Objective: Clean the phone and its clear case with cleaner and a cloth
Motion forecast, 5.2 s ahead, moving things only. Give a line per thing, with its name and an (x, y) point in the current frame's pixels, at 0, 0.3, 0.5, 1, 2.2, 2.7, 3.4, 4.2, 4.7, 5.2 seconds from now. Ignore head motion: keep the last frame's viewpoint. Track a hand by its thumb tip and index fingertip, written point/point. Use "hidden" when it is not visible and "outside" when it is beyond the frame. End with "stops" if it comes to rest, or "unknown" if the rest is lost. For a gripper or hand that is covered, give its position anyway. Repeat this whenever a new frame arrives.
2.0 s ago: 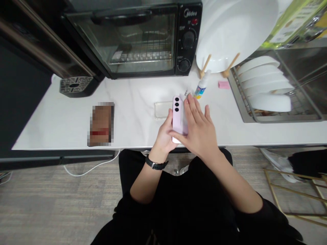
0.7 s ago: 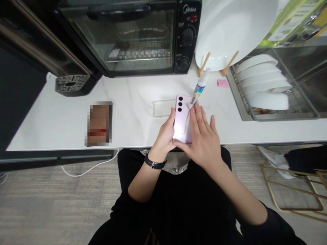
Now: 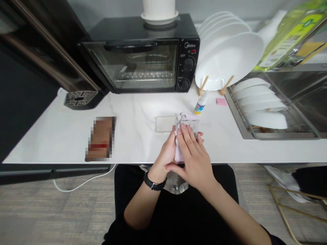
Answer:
lilac smartphone: (182, 139) (183, 140) (180, 138) (183, 141) (184, 142) (186, 144) (185, 143) (182, 137) (190, 138) (191, 138)
light gray cleaning cloth: (187, 124) (188, 113) (187, 128) (190, 127) (192, 136) (195, 135) (189, 131) (200, 129) (199, 128) (178, 146)
left hand: (177, 125)/(193, 125) (182, 129)/(187, 122) (177, 126)/(189, 125) (184, 127)/(190, 121) (183, 128)/(195, 128) (189, 133)/(194, 124) (187, 130)/(197, 128) (173, 143)/(188, 128) (189, 145)/(191, 134) (181, 149)/(188, 150)
right hand: (162, 166)/(176, 131) (171, 152)/(185, 117) (168, 169)/(184, 134) (191, 133)/(188, 129) (192, 131)/(189, 129) (195, 128)/(193, 127) (190, 131)/(184, 122) (202, 118)/(198, 115) (200, 125)/(197, 117) (188, 150)/(175, 141)

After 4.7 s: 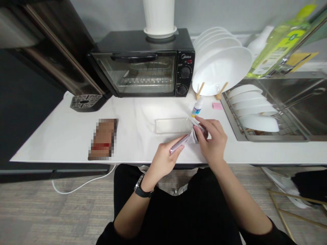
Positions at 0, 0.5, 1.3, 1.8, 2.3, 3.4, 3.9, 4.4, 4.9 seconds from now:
lilac smartphone: (187, 139) (188, 139) (188, 141) (187, 140) (187, 141) (186, 141) (183, 130) (178, 144) (172, 148)
light gray cleaning cloth: (195, 129) (176, 145) (195, 134) (193, 134) (194, 134) (195, 139) (200, 130) (195, 141) (179, 148)
left hand: (186, 146)/(188, 135) (179, 149)/(185, 150) (183, 147)/(188, 142) (184, 146)/(187, 139) (184, 146)/(187, 139) (185, 145)/(182, 140) (191, 129)/(184, 127) (186, 140)/(184, 136) (176, 145)/(173, 143)
right hand: (196, 127)/(193, 119) (185, 150)/(172, 140) (198, 138)/(189, 129) (199, 138)/(190, 127) (194, 142)/(190, 127) (197, 141)/(190, 133) (196, 132)/(191, 121) (194, 143)/(183, 128) (183, 152)/(171, 136)

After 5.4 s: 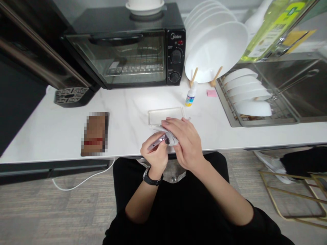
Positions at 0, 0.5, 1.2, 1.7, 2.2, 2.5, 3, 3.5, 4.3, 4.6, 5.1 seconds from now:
lilac smartphone: (165, 138) (163, 139) (166, 136) (167, 138) (168, 129) (162, 125) (182, 126) (183, 130) (177, 135) (182, 133) (179, 131)
light gray cleaning cloth: (171, 137) (168, 138) (181, 126) (183, 129) (189, 129) (188, 131) (216, 118) (192, 124) (182, 137) (190, 141) (198, 133)
left hand: (167, 136)/(165, 133) (166, 136)/(164, 134) (170, 135)/(166, 132) (175, 136)/(172, 132) (181, 127)/(173, 122) (168, 124)/(164, 121) (188, 128)/(189, 120) (182, 128)/(186, 131) (187, 128)/(177, 140) (182, 130)/(181, 120) (174, 135)/(174, 130)
right hand: (176, 142)/(164, 124) (174, 141)/(163, 124) (183, 134)/(178, 114) (186, 133)/(176, 119) (185, 129)/(181, 126) (184, 132)/(182, 133) (211, 122)/(204, 108) (191, 130)/(181, 114) (185, 135)/(176, 128) (192, 137)/(185, 130) (194, 132)/(187, 119)

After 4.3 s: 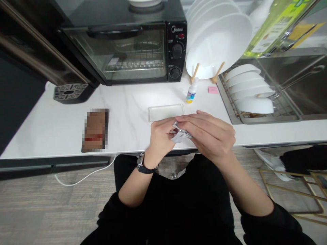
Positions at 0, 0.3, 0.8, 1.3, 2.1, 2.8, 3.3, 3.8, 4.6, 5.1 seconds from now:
lilac smartphone: (176, 131) (182, 129) (179, 127) (176, 131) (180, 129) (181, 123) (174, 128) (173, 124) (170, 125) (171, 124)
light gray cleaning cloth: (181, 133) (190, 137) (198, 129) (190, 134) (200, 129) (202, 121) (179, 131) (177, 125) (168, 126) (172, 126)
left hand: (186, 124)/(177, 136) (182, 126)/(181, 116) (174, 131)/(174, 127) (173, 131)/(174, 127) (176, 135)/(175, 130) (173, 130)/(169, 125) (172, 132)/(171, 133) (169, 129)/(168, 131) (164, 130)/(166, 132) (164, 129)/(165, 131)
right hand: (185, 131)/(176, 124) (192, 133)/(184, 126) (194, 128)/(187, 115) (193, 135)/(186, 120) (196, 130)/(191, 123) (198, 123)/(198, 114) (180, 130)/(171, 123) (180, 126)/(171, 116) (174, 129)/(162, 117) (174, 128)/(163, 116)

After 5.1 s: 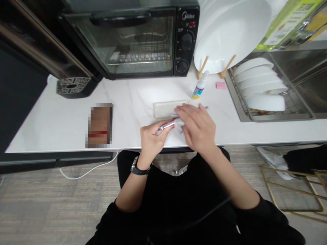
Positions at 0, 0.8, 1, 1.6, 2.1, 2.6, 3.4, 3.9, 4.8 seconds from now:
lilac smartphone: (178, 120) (181, 121) (176, 120) (181, 119) (178, 116) (179, 129) (184, 122) (187, 118) (191, 107)
light gray cleaning cloth: (180, 122) (167, 128) (177, 123) (193, 115) (202, 115) (180, 130) (189, 129) (193, 117) (203, 106)
left hand: (171, 125)/(172, 127) (169, 126)/(171, 129) (170, 125)/(172, 126) (173, 124)/(172, 120) (186, 116)/(179, 114) (185, 119)/(181, 129) (187, 117)/(184, 126) (187, 117)/(182, 127) (199, 114)/(198, 98)
right hand: (182, 124)/(171, 111) (176, 128)/(165, 112) (182, 125)/(171, 108) (194, 118)/(183, 102) (201, 115)/(190, 105) (186, 123)/(170, 110) (193, 122)/(180, 105) (193, 125)/(193, 117) (200, 108)/(195, 106)

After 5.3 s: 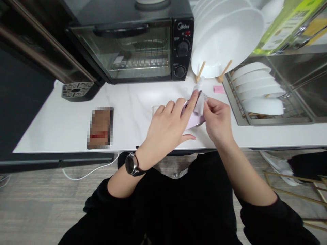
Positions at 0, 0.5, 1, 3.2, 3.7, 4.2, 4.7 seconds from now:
lilac smartphone: (194, 117) (181, 125) (173, 124) (172, 127) (171, 122) (174, 125) (172, 126)
light gray cleaning cloth: (200, 103) (185, 106) (178, 121) (177, 115) (172, 134) (169, 114) (175, 107)
left hand: (193, 128)/(196, 94) (175, 112)/(195, 104) (162, 111)/(179, 105) (166, 111)/(180, 106) (157, 112)/(176, 106) (163, 114)/(179, 107) (164, 113)/(178, 106)
right hand: (199, 101)/(196, 112) (183, 130)/(179, 100) (168, 146)/(173, 115) (160, 139)/(175, 110) (158, 173)/(166, 138) (153, 152)/(162, 117) (158, 138)/(170, 108)

